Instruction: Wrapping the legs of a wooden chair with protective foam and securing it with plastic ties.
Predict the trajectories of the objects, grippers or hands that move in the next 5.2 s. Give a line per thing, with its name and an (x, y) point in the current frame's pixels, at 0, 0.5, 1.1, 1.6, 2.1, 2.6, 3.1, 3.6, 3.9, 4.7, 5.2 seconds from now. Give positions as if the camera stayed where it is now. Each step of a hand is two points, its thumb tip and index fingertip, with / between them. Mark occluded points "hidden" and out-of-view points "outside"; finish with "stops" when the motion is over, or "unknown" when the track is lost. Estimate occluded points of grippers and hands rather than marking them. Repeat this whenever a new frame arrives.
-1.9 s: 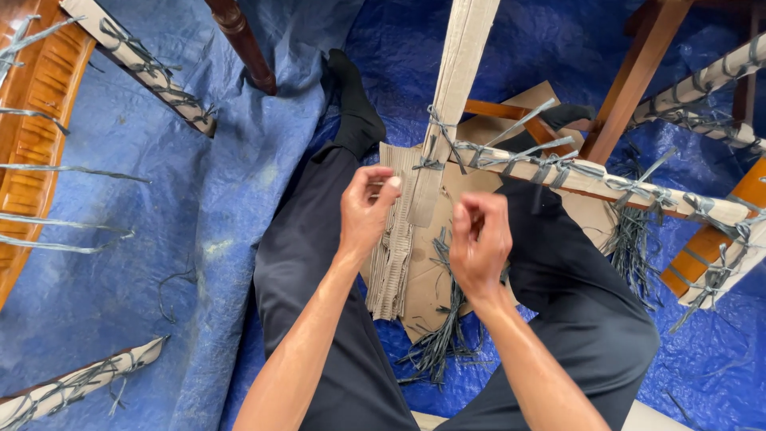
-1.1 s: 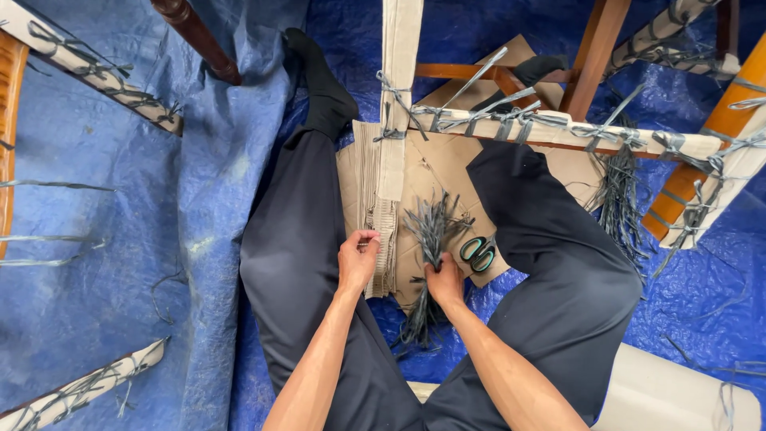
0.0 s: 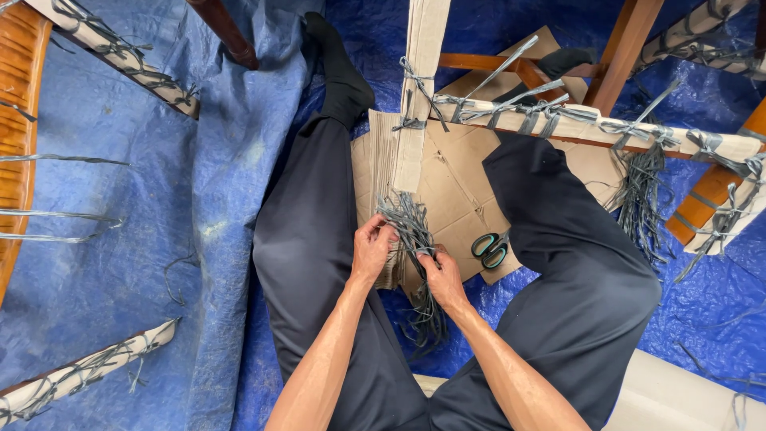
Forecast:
bundle of grey plastic ties: (421, 257) (420, 258) (427, 255) (429, 255) (465, 249) (472, 256) (472, 256) (468, 252) (457, 245) (447, 243) (436, 250)
grey plastic tie: hidden hidden hidden (395, 219) (331, 186) (373, 226) hidden hidden hidden hidden hidden
left hand: (392, 227)/(396, 226) (397, 222)/(400, 224) (403, 225)/(402, 227) (399, 225)/(400, 224) (310, 185)/(314, 184) (347, 221)/(352, 220) (393, 250)/(394, 254) (403, 247)/(403, 250) (401, 240)/(399, 242) (398, 203)/(399, 201) (382, 183)/(387, 191)
right hand: (420, 254)/(423, 264) (421, 253)/(413, 264) (424, 249)/(420, 259) (422, 250)/(420, 258) (454, 248)/(479, 242) (402, 256)/(392, 244) (447, 243)/(440, 243) (457, 260)/(481, 256) (452, 249)/(461, 253) (450, 255)/(439, 255) (439, 260)/(431, 263)

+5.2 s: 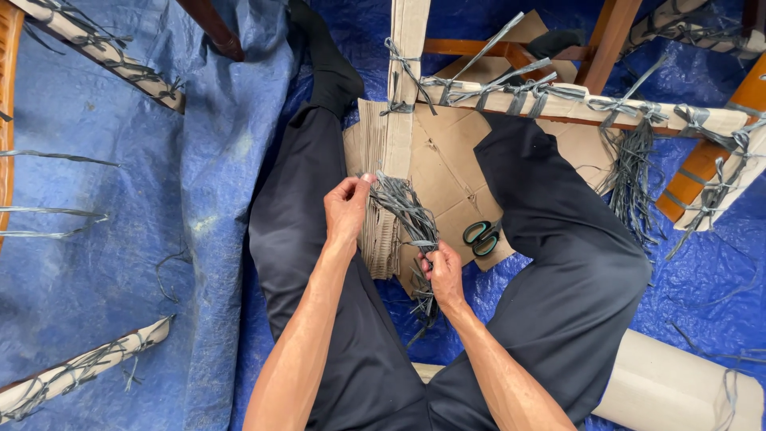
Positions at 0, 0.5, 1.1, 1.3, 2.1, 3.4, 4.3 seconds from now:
bundle of grey plastic ties: (425, 242) (487, 227) (474, 219) stops
grey plastic tie: (395, 204) (310, 143) (386, 213) (405, 188) (402, 113) (388, 138) (387, 118)
left hand: (369, 176)/(375, 185) (257, 117)/(272, 122) (364, 191)/(370, 196) (345, 173)/(354, 173) (387, 115)/(385, 110) (390, 146)/(395, 129) (387, 151)/(381, 136)
right hand: (430, 252)/(422, 256) (477, 230)/(473, 229) (421, 231)/(406, 244) (472, 183)/(461, 196) (421, 115)/(412, 112) (392, 143)/(400, 144) (394, 123)/(399, 116)

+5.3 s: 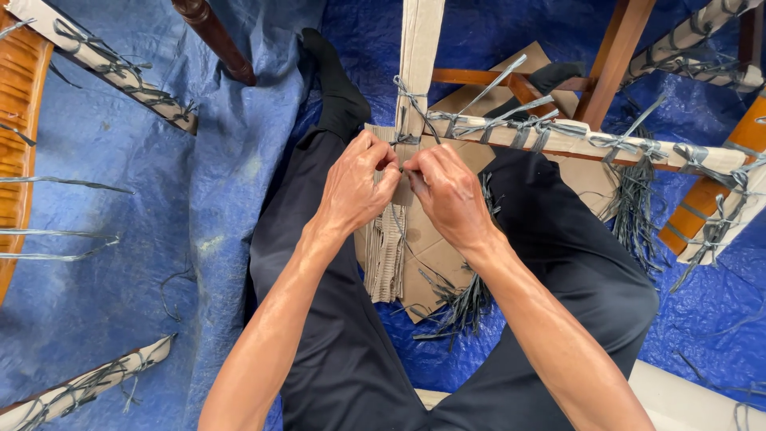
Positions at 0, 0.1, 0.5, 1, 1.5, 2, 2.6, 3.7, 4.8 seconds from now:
left hand: (393, 164)/(391, 165) (399, 162)/(393, 172) (394, 162)/(401, 173) (372, 156)/(375, 159) (387, 166)/(384, 150) (403, 167)/(394, 171) (391, 164)/(385, 161) (370, 151)/(374, 147) (400, 159)/(399, 167)
right hand: (413, 178)/(414, 168) (410, 171)/(415, 162) (405, 177)/(410, 169) (426, 189)/(433, 190) (428, 173)/(436, 177) (406, 177)/(406, 168) (417, 171)/(419, 169) (403, 171)/(399, 168) (409, 174)/(414, 168)

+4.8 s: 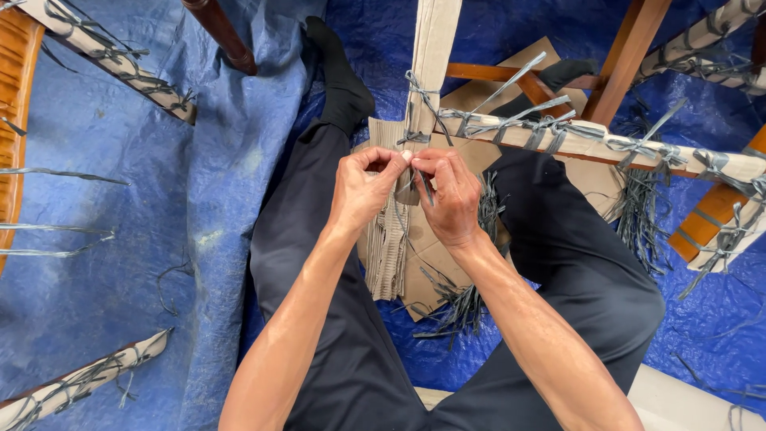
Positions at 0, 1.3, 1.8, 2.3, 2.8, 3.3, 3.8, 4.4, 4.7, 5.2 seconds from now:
bundle of grey plastic ties: (488, 230) (486, 259) (447, 260) (428, 272) (423, 274) (424, 279) (436, 268) (484, 266) (506, 276) (506, 276)
grey plastic tie: hidden hidden hidden hidden hidden (381, 224) (366, 209) (357, 225) (393, 246) (421, 192)
left hand: (406, 154)/(403, 162) (388, 241)/(388, 239) (392, 240)/(392, 237) (383, 228)/(380, 233) (371, 223)/(365, 219) (370, 220)/(367, 217) (342, 186)/(343, 187) (329, 197)/(332, 202) (384, 219)/(385, 221) (387, 182)/(397, 186)
right hand: (415, 170)/(420, 164) (465, 261)/(498, 264) (440, 259)/(447, 257) (427, 273)/(429, 263) (426, 275)/(428, 262) (426, 277)/(426, 263) (435, 266)/(438, 260) (472, 250)/(496, 234) (406, 266)/(395, 259) (465, 191)/(453, 196)

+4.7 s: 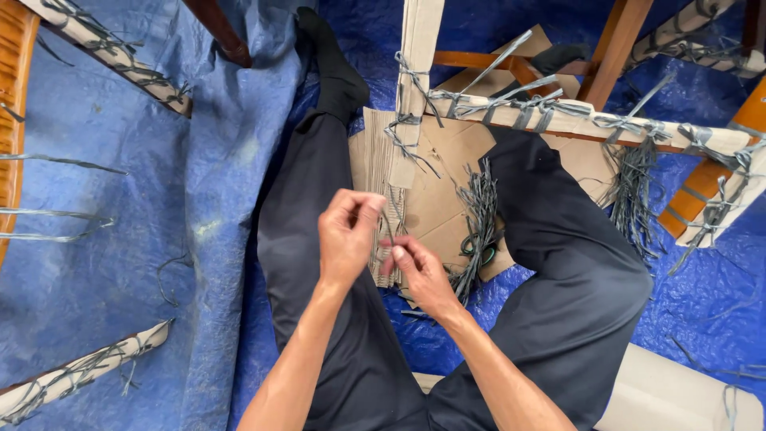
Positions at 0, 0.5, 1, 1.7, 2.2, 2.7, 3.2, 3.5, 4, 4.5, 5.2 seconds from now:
grey plastic tie: (388, 227) (417, 176) (404, 154) (407, 175) (376, 177) (385, 181) (396, 177) (401, 174) (399, 184) (399, 174) (402, 173)
left hand: (378, 200)/(379, 202) (382, 167)/(392, 172) (381, 135)/(392, 136) (398, 191)/(405, 170) (378, 172)/(375, 163) (392, 181)/(386, 168) (411, 203)/(399, 201) (420, 208)/(408, 205) (410, 196)/(400, 192) (396, 161)/(395, 164) (380, 164)/(389, 170)
right hand: (401, 248)/(391, 242) (460, 175)/(449, 181) (436, 165)/(430, 171) (406, 184)/(418, 190) (351, 264)/(364, 261) (400, 181)/(399, 170) (405, 169)/(407, 162) (421, 146)/(421, 143) (406, 193)/(396, 175) (410, 184)/(404, 172) (413, 181)/(421, 175)

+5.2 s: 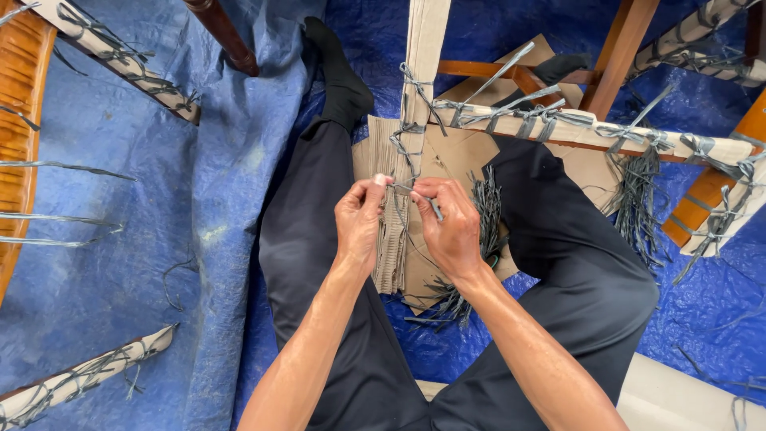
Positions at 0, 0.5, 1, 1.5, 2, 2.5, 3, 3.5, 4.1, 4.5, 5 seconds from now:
bundle of grey plastic ties: (488, 243) (488, 243) (488, 243) (488, 243) (488, 243) (488, 243) (488, 243) (488, 243) (488, 243) (488, 243) (517, 284)
left hand: (381, 179)/(391, 184) (346, 144)/(352, 149) (405, 187)/(401, 174) (394, 182)/(386, 171) (394, 198)/(385, 199) (386, 166)/(392, 155) (401, 184)/(401, 176) (403, 171)/(398, 179) (376, 159)/(378, 165) (371, 215)/(377, 214) (402, 259)/(403, 259)
right hand: (414, 196)/(421, 190) (441, 192)/(442, 196) (402, 174)/(406, 172) (405, 183)/(409, 180) (402, 178)/(405, 175) (404, 182)/(400, 179) (410, 189)/(405, 178) (406, 182)/(414, 177) (437, 181)/(439, 183) (493, 226)/(498, 224) (471, 255)/(489, 256)

